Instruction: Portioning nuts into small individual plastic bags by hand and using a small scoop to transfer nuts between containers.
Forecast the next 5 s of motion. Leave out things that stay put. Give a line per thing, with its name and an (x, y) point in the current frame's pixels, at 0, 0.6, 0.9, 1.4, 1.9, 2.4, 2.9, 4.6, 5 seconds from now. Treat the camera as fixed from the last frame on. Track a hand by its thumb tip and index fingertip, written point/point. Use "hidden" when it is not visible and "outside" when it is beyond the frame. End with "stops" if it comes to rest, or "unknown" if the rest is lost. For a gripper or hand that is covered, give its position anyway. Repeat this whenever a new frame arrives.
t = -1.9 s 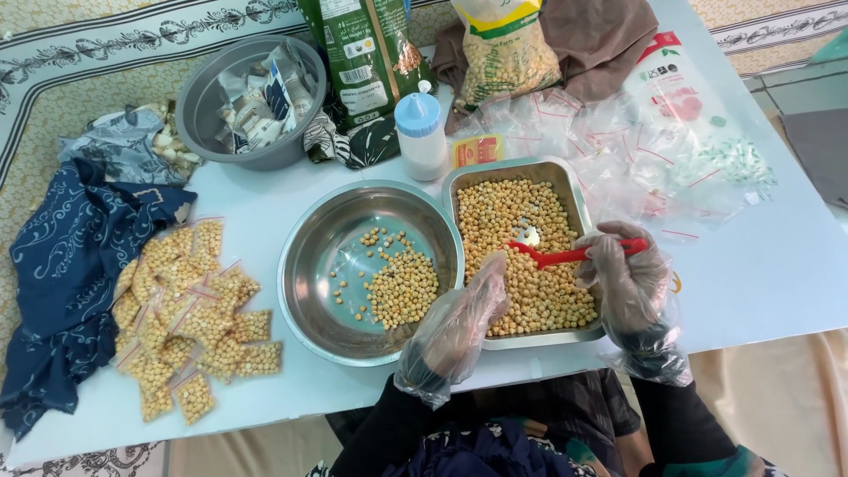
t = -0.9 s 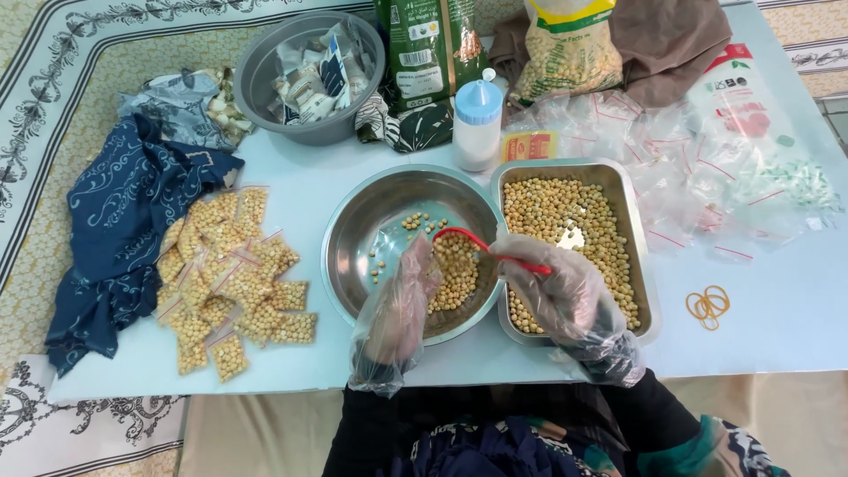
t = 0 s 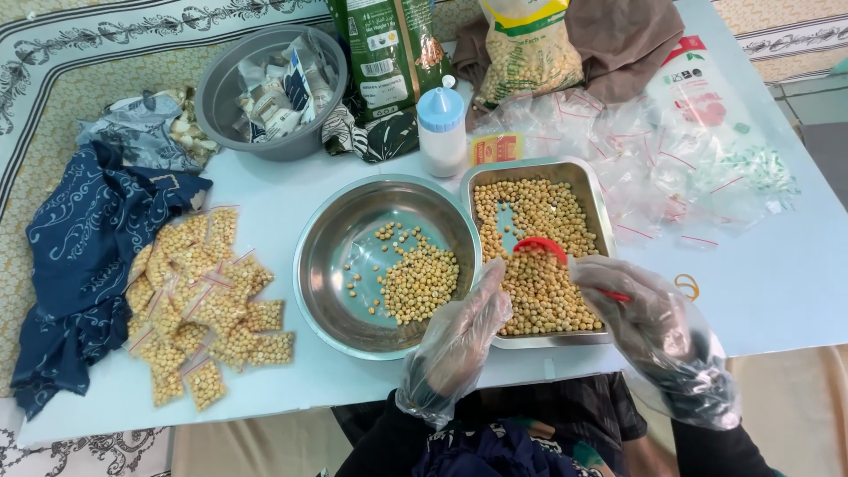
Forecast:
red plastic scoop: (567, 261) (582, 270) (595, 267) (478, 261) (418, 279) (578, 290) (587, 286) (482, 326) (386, 409)
left hand: (463, 300)/(488, 278) (518, 305)/(505, 268) (489, 298)/(513, 273) (394, 273)/(428, 259) (405, 282)/(426, 249) (511, 310)/(515, 270) (519, 292)/(523, 284) (393, 290)/(397, 254) (383, 296)/(395, 262)
right hand: (584, 293)/(570, 275) (611, 276)/(592, 267) (636, 257)/(626, 244) (569, 231)/(562, 218) (547, 287)/(540, 257) (623, 305)/(611, 275) (624, 265)/(617, 256) (563, 298)/(532, 272) (436, 170)/(436, 110)

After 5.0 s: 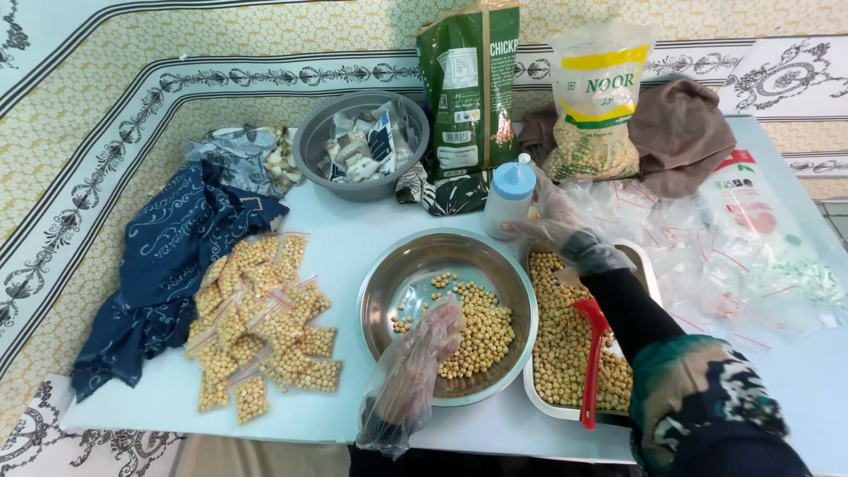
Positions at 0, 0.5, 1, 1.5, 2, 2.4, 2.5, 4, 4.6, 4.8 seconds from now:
white squeeze bottle with blue cap: (509, 199) (489, 196) (503, 295) (470, 318) (462, 296) (490, 273) (480, 267) (475, 252) (483, 250) (496, 301)
left hand: (431, 334)/(444, 305) (403, 324)/(425, 306) (433, 304)/(438, 294) (412, 305)/(420, 290) (409, 303)/(422, 295) (452, 324)/(444, 282) (451, 319)/(443, 276) (401, 348)/(383, 330) (443, 266)/(473, 261) (437, 348)/(394, 358)
right hand: (504, 227)/(508, 178) (473, 233)/(472, 169) (532, 288)/(482, 284) (467, 311)/(468, 301) (467, 291)/(459, 282) (453, 302)/(467, 282) (444, 295)/(460, 275) (475, 272)/(472, 260) (460, 288)/(464, 277) (456, 314)/(463, 302)

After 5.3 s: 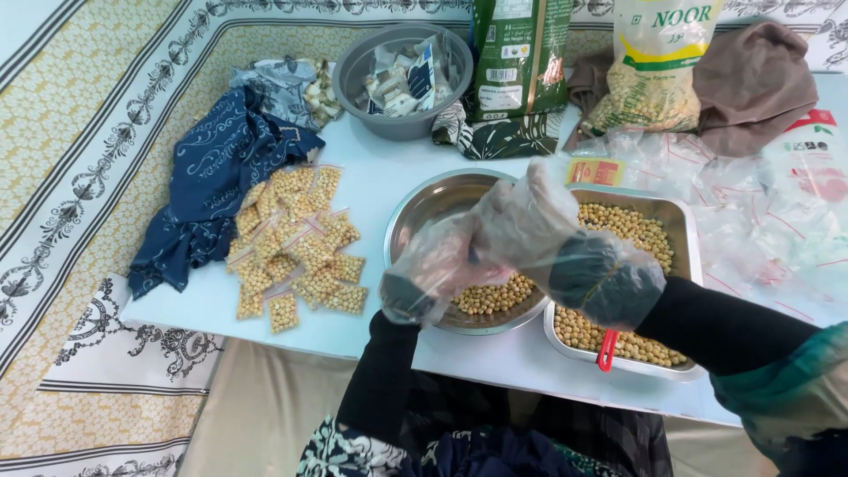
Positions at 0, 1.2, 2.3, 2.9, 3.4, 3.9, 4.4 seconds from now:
white squeeze bottle with blue cap: (533, 216) (557, 156) stops
pile of loose chickpeas: (493, 294) (493, 294) (496, 270) (494, 278) (482, 287) (475, 282) (467, 281)
left hand: (452, 324)/(430, 289) (492, 331)/(448, 263) (485, 298)/(464, 271) (449, 263)/(454, 234) (462, 262)/(459, 258) (456, 294)/(456, 283) (442, 287)/(446, 270)
right hand: (506, 233)/(505, 223) (565, 180)/(597, 124) (508, 300)/(474, 228) (467, 264)/(481, 216) (467, 260)/(472, 244) (484, 306)/(471, 254) (481, 291)/(464, 239)

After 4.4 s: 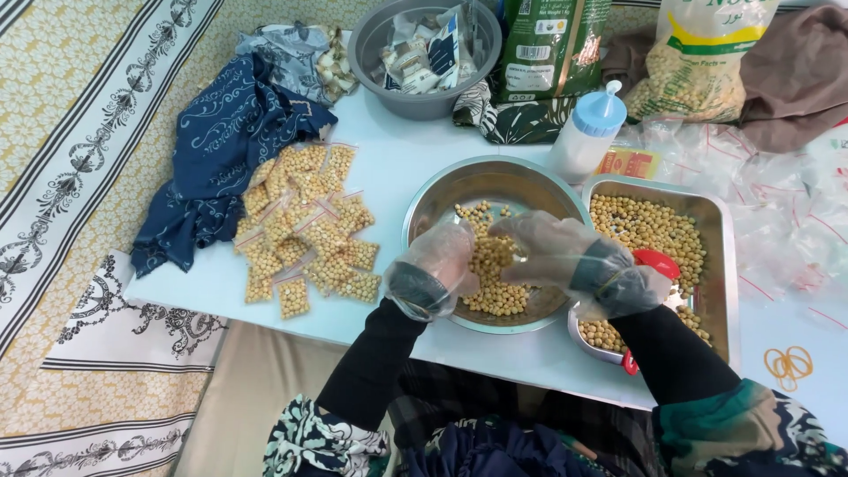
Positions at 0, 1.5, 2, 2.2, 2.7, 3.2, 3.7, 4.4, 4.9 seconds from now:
pile of loose chickpeas: (493, 272) (498, 278) (486, 255) (488, 248) (495, 271) (498, 272) (487, 261) (479, 255) (492, 257)
left hand: (459, 272)/(464, 254) (465, 301)/(469, 269) (466, 287)/(463, 279) (476, 286)/(470, 283) (451, 242)/(448, 204) (472, 275)/(463, 241) (474, 290)/(455, 272) (459, 292)/(452, 265) (471, 303)/(470, 278)
right hand: (505, 281)/(488, 225) (513, 303)/(500, 254) (473, 308)/(455, 251) (484, 293)/(477, 261) (470, 298)/(468, 252) (516, 307)/(494, 248) (509, 286)/(505, 225) (480, 312)/(461, 267) (512, 296)/(509, 259)

